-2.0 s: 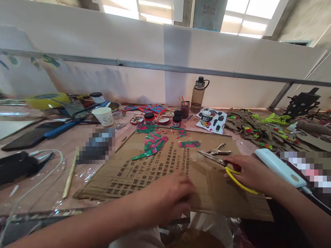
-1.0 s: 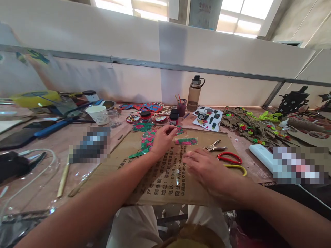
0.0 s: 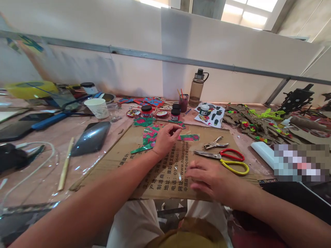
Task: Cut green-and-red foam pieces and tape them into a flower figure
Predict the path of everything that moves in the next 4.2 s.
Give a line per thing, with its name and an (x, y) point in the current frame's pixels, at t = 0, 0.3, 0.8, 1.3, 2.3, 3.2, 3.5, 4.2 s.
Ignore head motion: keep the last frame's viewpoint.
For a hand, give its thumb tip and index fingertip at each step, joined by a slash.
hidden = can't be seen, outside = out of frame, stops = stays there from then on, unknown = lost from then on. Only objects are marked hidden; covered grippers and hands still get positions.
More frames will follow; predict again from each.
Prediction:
left hand: (182, 130)/(182, 131) (181, 130)/(182, 132) (181, 130)/(182, 131) (181, 129)/(181, 130) (180, 130)/(181, 132) (181, 131)/(182, 132) (185, 133)/(186, 129) (188, 138)/(186, 137)
right hand: (192, 189)/(185, 185) (181, 181)/(177, 181) (180, 174)/(179, 179) (232, 226)/(239, 241) (206, 148)/(204, 149) (218, 168)/(213, 176) (241, 235)/(243, 236) (229, 167)/(221, 162)

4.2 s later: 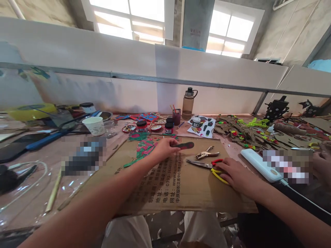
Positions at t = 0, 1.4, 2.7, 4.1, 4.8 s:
red-and-yellow-handled scissors: (212, 167) (186, 172) stops
long rounded green-and-red foam piece: (183, 145) (143, 119) (134, 114) (113, 122) (115, 120)
broad green-and-red foam piece: (139, 136) (139, 136) (139, 136) (138, 135) (140, 123)
left hand: (180, 149)/(178, 148) (146, 123)/(140, 124) (135, 118)/(128, 120) (111, 118)/(108, 120) (113, 117)/(110, 120)
right hand: (220, 174)/(214, 171) (180, 149)/(180, 152) unknown

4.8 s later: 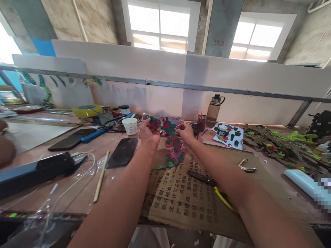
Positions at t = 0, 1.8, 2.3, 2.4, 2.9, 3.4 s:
red-and-yellow-handled scissors: (214, 186) (214, 186) (214, 183) (222, 173) (207, 138) hidden
long rounded green-and-red foam piece: (152, 122) (191, 132) (189, 132) (187, 130) (181, 128) (185, 129)
metal hole punch pliers: (246, 166) (245, 158) (256, 162) stops
broad green-and-red foam piece: (170, 126) (158, 147) stops
left hand: (151, 119)/(148, 122) (193, 133)/(189, 127) (191, 131)/(185, 131) (189, 130)/(184, 131) (186, 129)/(180, 129) (190, 130)/(186, 132)
right hand: (176, 132)/(176, 128) (245, 160)/(241, 155) (227, 197)/(220, 187) (225, 179)/(223, 169) (206, 142)/(206, 135) unknown

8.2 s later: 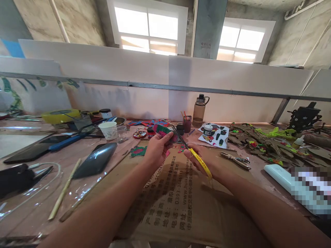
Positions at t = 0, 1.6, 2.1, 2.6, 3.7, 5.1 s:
long rounded green-and-red foam piece: (164, 132) (167, 131) (167, 132) (168, 132) (170, 134) (173, 136)

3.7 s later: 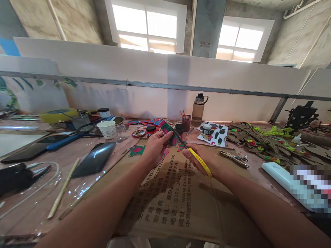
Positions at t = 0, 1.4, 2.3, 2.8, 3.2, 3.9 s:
long rounded green-and-red foam piece: (169, 132) (171, 135) (174, 136) stops
left hand: (176, 133)/(174, 134) (174, 132)/(170, 136) (177, 133)/(174, 137) (176, 133)/(173, 136) (178, 136)/(174, 139) (177, 134)/(172, 140)

